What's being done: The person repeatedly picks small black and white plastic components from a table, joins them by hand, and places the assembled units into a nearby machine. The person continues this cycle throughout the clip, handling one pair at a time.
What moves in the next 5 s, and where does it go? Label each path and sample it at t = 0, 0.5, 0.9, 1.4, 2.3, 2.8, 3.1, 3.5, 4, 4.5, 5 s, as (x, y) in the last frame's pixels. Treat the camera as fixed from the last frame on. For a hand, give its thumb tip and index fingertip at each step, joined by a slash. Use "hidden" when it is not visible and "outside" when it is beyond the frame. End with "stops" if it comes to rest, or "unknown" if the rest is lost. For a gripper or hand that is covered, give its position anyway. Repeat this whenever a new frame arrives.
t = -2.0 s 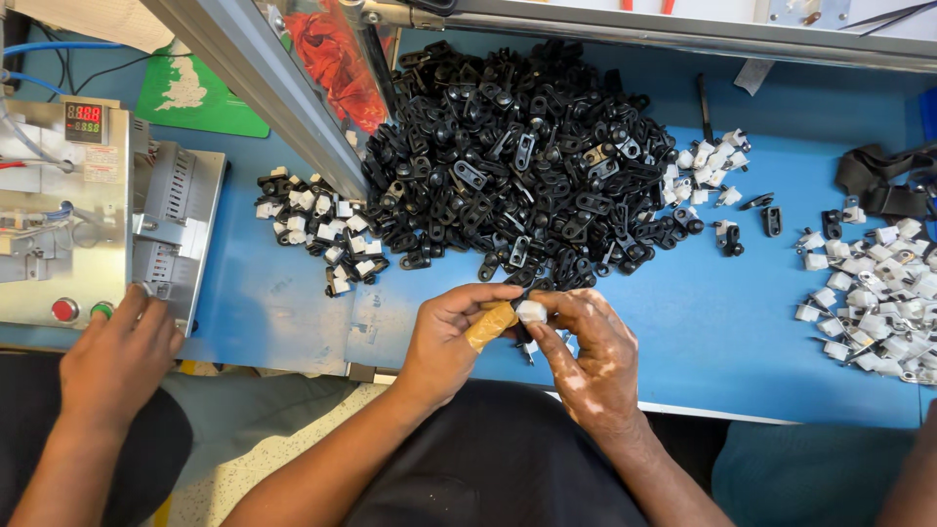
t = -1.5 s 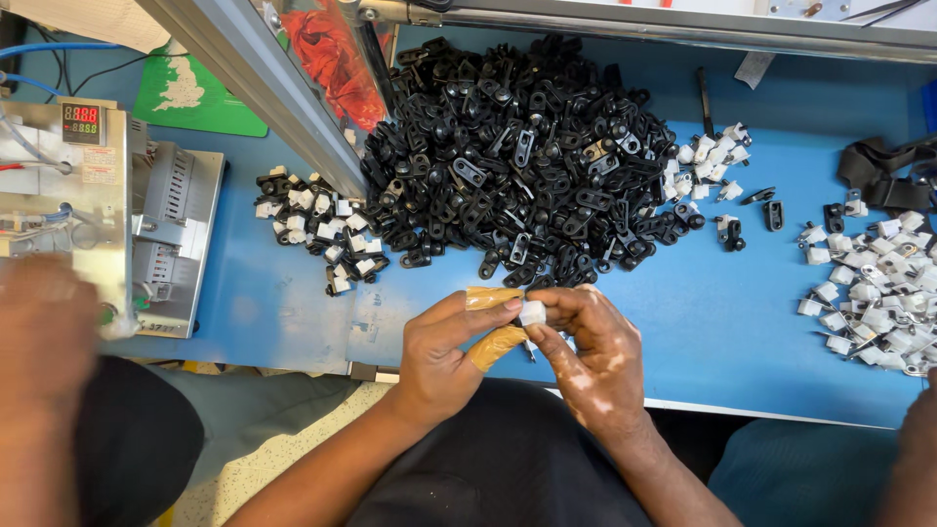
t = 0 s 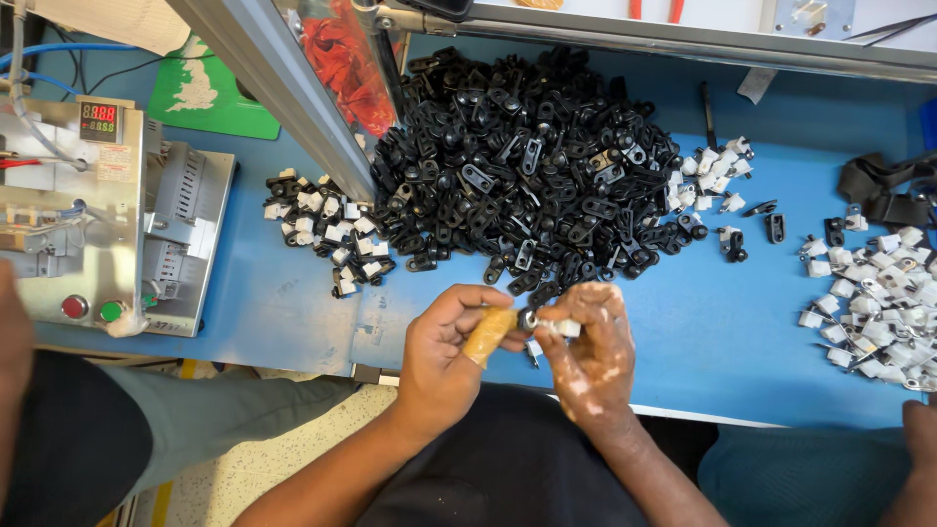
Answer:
white plastic block with metal ring: (564, 328) (525, 357) (527, 365) (528, 353) (309, 267) (309, 267) (309, 267) (309, 267) (309, 267) (309, 267) hidden
black plastic link: (524, 319) (518, 331) (536, 334) (537, 333) (299, 271) (299, 271) (299, 271) (299, 271) (299, 271) (299, 271) hidden
white plastic block with metal ring: (534, 350) hidden hidden hidden (535, 336) (540, 312) (536, 314) (534, 313) (534, 307) (538, 306) (538, 317)
left hand: (500, 333)/(504, 310) (504, 334)/(507, 300) (520, 344)/(514, 305) (502, 341)/(510, 313) (415, 273)/(415, 260) (428, 227)/(397, 209) (435, 214)/(393, 189) (432, 215)/(389, 189) (471, 244)/(433, 207) (445, 268)/(423, 232) (327, 258)/(312, 233)
right hand: (534, 326)/(546, 311) (511, 372)/(537, 333) (500, 376)/(542, 337) (490, 381)/(538, 314) (531, 353)/(532, 324) (533, 326)/(534, 304) (528, 328)/(530, 309) (527, 327)/(528, 304) (529, 320)/(530, 301) (533, 319)/(531, 299) (532, 331)/(532, 310)

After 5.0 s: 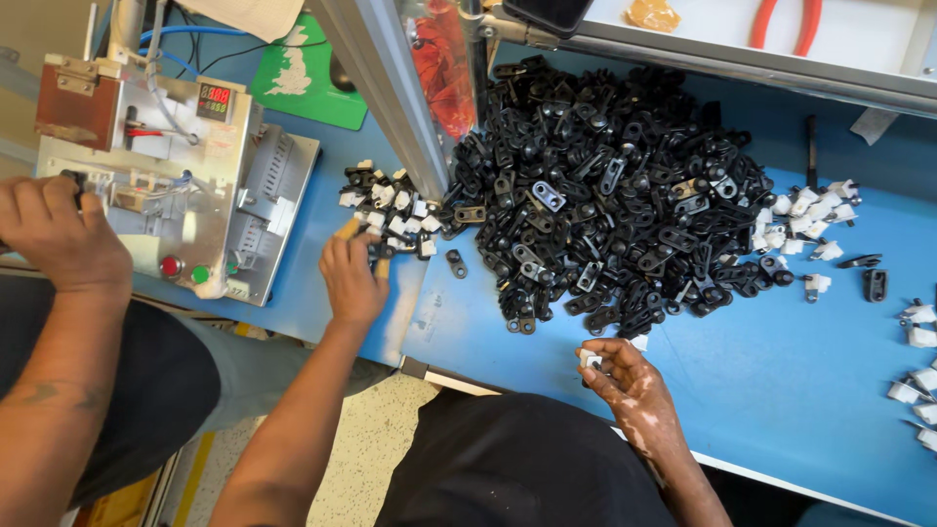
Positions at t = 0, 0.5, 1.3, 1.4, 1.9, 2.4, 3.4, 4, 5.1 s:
white plastic block with metal ring: (590, 359) (589, 361) (616, 386) (616, 394) (627, 413) (645, 377) (674, 425) (636, 418) (609, 448)
black plastic link: (455, 263) (451, 261) (581, 375) (586, 384) (599, 404) (624, 372) (628, 407) (619, 375) (620, 415)
left hand: (385, 263)/(374, 238) (446, 274)/(444, 251) (580, 357)/(595, 376) (586, 366)/(601, 383) (604, 383)/(618, 392) (609, 389)/(623, 346) (618, 402)/(614, 369) (621, 399)/(613, 361) (595, 427)/(600, 407)
right hand: (583, 373)/(586, 351) (580, 374)/(581, 347) (624, 394)/(630, 379) (623, 401)/(625, 390) (639, 420)/(636, 408) (640, 400)/(660, 361) (633, 414)/(655, 408) (623, 424)/(644, 395) (575, 449)/(624, 427)

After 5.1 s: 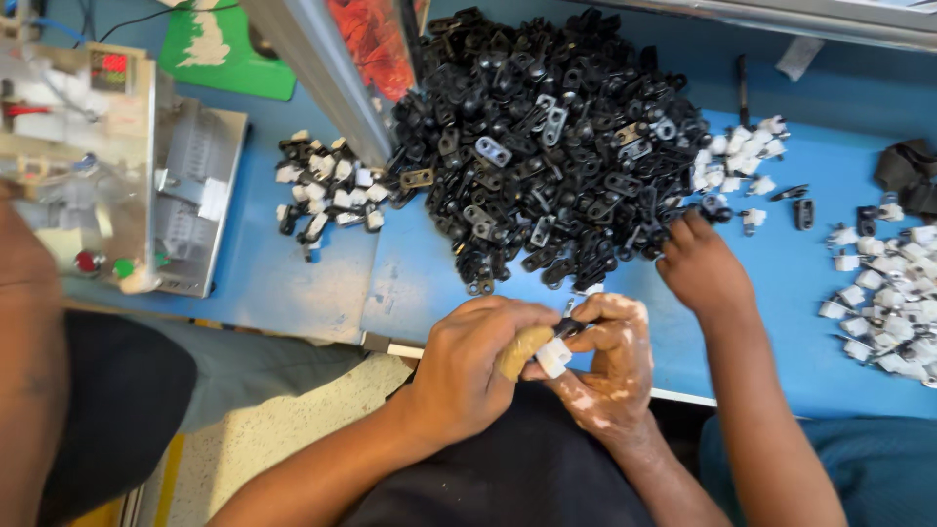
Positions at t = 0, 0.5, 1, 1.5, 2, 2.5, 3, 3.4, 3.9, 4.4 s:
white plastic block with metal ring: (553, 356) (378, 235) hidden hidden hidden hidden hidden hidden hidden hidden
black plastic link: (565, 328) (363, 239) hidden hidden hidden hidden hidden hidden hidden hidden
white plastic block with metal ring: hidden (565, 305) (563, 293) (571, 272) (555, 270) (565, 260) (579, 275) (597, 294) (576, 286) (574, 326)
black plastic link: hidden hidden hidden (511, 263) (530, 276) (549, 266) (563, 265) (562, 275) (559, 267) (591, 303)
left hand: (536, 335)/(538, 311) (366, 247)/(358, 219) (454, 246)/(457, 221) (494, 249)/(508, 242) (528, 259)/(538, 281) (537, 266)/(545, 232) (553, 293)/(549, 250) (548, 287)/(542, 266) (552, 298)/(543, 259) (564, 295)/(566, 278)
right hand: (524, 367)/(568, 338) (559, 310)/(579, 285) (558, 309)/(558, 285) (559, 283)/(564, 256) (561, 279)/(559, 259) (561, 277)/(575, 250) (570, 290)/(594, 261) (563, 289)/(582, 277) (563, 307)/(575, 273) (552, 341)/(596, 315)

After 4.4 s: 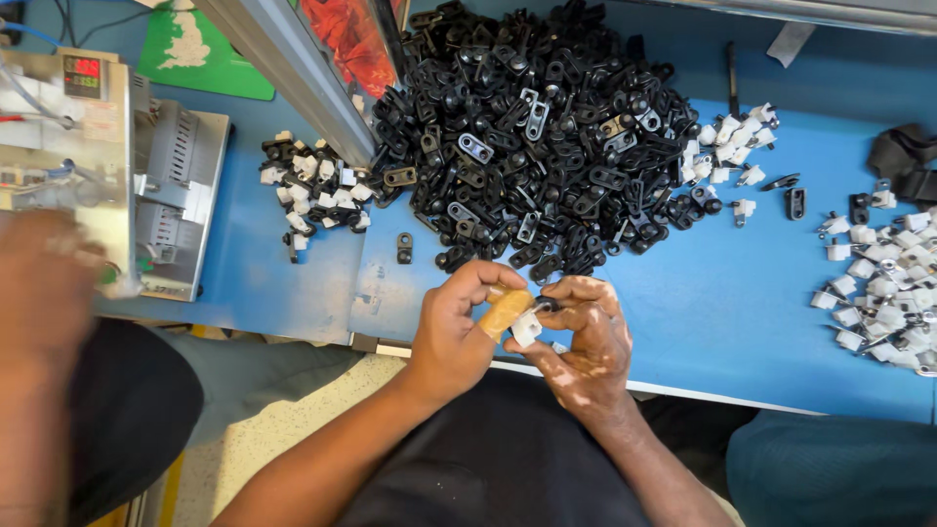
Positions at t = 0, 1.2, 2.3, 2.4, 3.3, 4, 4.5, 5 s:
white plastic block with metal ring: (559, 347) (547, 295) (582, 286) (570, 292) (579, 318) (589, 346) (552, 352) (545, 357)
black plastic link: hidden (453, 262) (553, 292) (546, 290) (561, 315) (545, 341) (559, 316) (560, 332)
left hand: (516, 297)/(519, 280) (439, 258)/(446, 246) (545, 272)/(560, 284) (540, 272)/(556, 289) (563, 315)/(572, 280) (538, 335)/(536, 311) (554, 320)/(540, 288) (532, 326)/(540, 302)
right hand: (508, 344)/(549, 317) (540, 301)/(547, 283) (582, 296)/(591, 276) (578, 301)/(578, 281) (562, 333)/(590, 309) (559, 344)/(583, 335) (542, 355)/(567, 323) (536, 367)/(562, 343)

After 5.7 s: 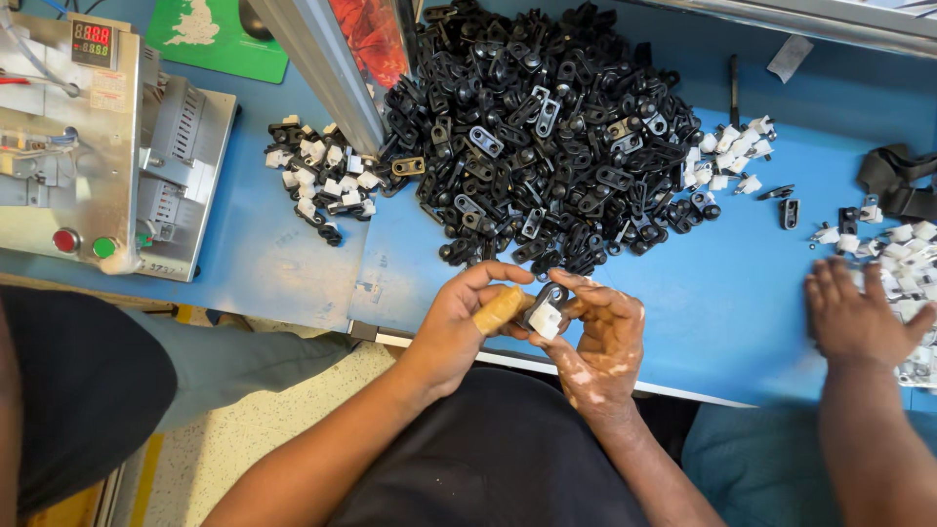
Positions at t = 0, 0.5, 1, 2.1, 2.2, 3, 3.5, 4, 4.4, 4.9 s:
white plastic block with metal ring: (545, 319) (526, 303) hidden hidden hidden hidden hidden hidden hidden hidden
black plastic link: (552, 299) (533, 284) hidden hidden hidden hidden hidden hidden hidden hidden
white plastic block with metal ring: hidden hidden (567, 276) (567, 289) (569, 294) (585, 271) (582, 277) (614, 306) (617, 310) (607, 297)
black plastic link: hidden hidden hidden (514, 288) (525, 303) (565, 274) (561, 286) (582, 300) (580, 303) (575, 281)
left hand: (516, 297)/(530, 282) (501, 290)/(512, 281) (342, 207)/(323, 193) (499, 278)/(510, 270) (516, 284)/(531, 285) (557, 287)/(565, 256) (554, 273)/(553, 253) (572, 301)/(567, 268) (565, 301)/(560, 280) (551, 293)/(553, 261)
right hand: (533, 335)/(586, 298) (523, 330)/(566, 276) (553, 285)/(578, 273) (564, 301)/(572, 278) (565, 308)/(575, 283) (576, 291)/(589, 257) (568, 296)/(596, 269) (574, 309)/(600, 292) (574, 311)/(595, 297) (580, 300)/(595, 284)

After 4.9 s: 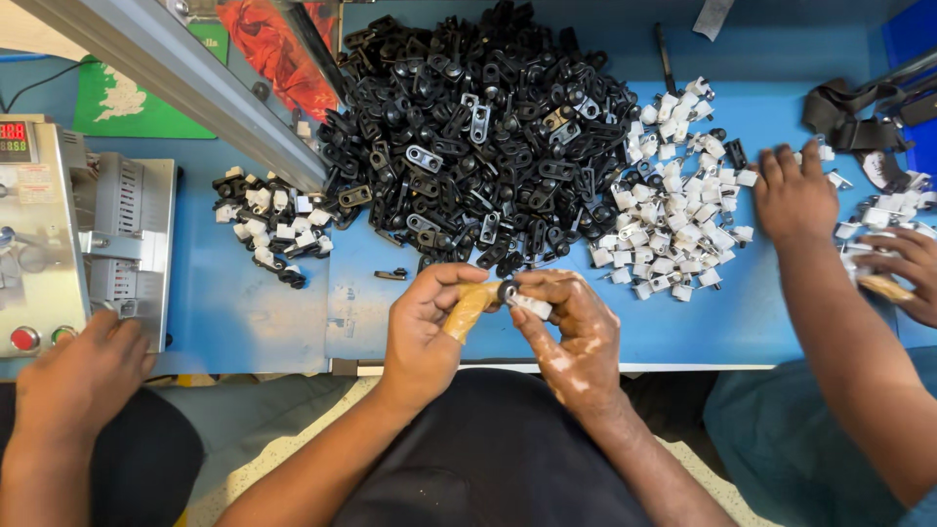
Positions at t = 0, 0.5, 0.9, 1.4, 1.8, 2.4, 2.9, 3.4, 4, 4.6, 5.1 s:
white plastic block with metal ring: (533, 306) (515, 348) (518, 342) (356, 249) hidden hidden hidden hidden hidden hidden hidden
black plastic link: (507, 293) (525, 315) (530, 317) (348, 263) (206, 177) stops
bunch of white plastic blocks: (666, 252) (666, 252) (666, 252) (666, 252) (673, 240) (539, 281) (545, 278) (532, 284) (511, 281) (506, 286) (526, 282)
left hand: (482, 310)/(480, 277) (502, 321)/(504, 289) (503, 322)/(510, 296) (330, 243)/(332, 239) (268, 243)/(249, 233) (435, 274)/(412, 238) (431, 274)/(414, 238) (433, 265)/(415, 238) (425, 273)/(409, 247) (468, 341)/(483, 321) (508, 290)/(512, 272)
right hand: (513, 311)/(524, 293) (492, 356)/(530, 328) (490, 364)/(539, 335) (557, 287)/(589, 248) (658, 243)/(703, 228) (538, 281)/(554, 257) (657, 226)/(677, 223) (550, 298)/(583, 252) (500, 315)/(537, 246) (491, 322)/(526, 248) (512, 326)/(551, 260)

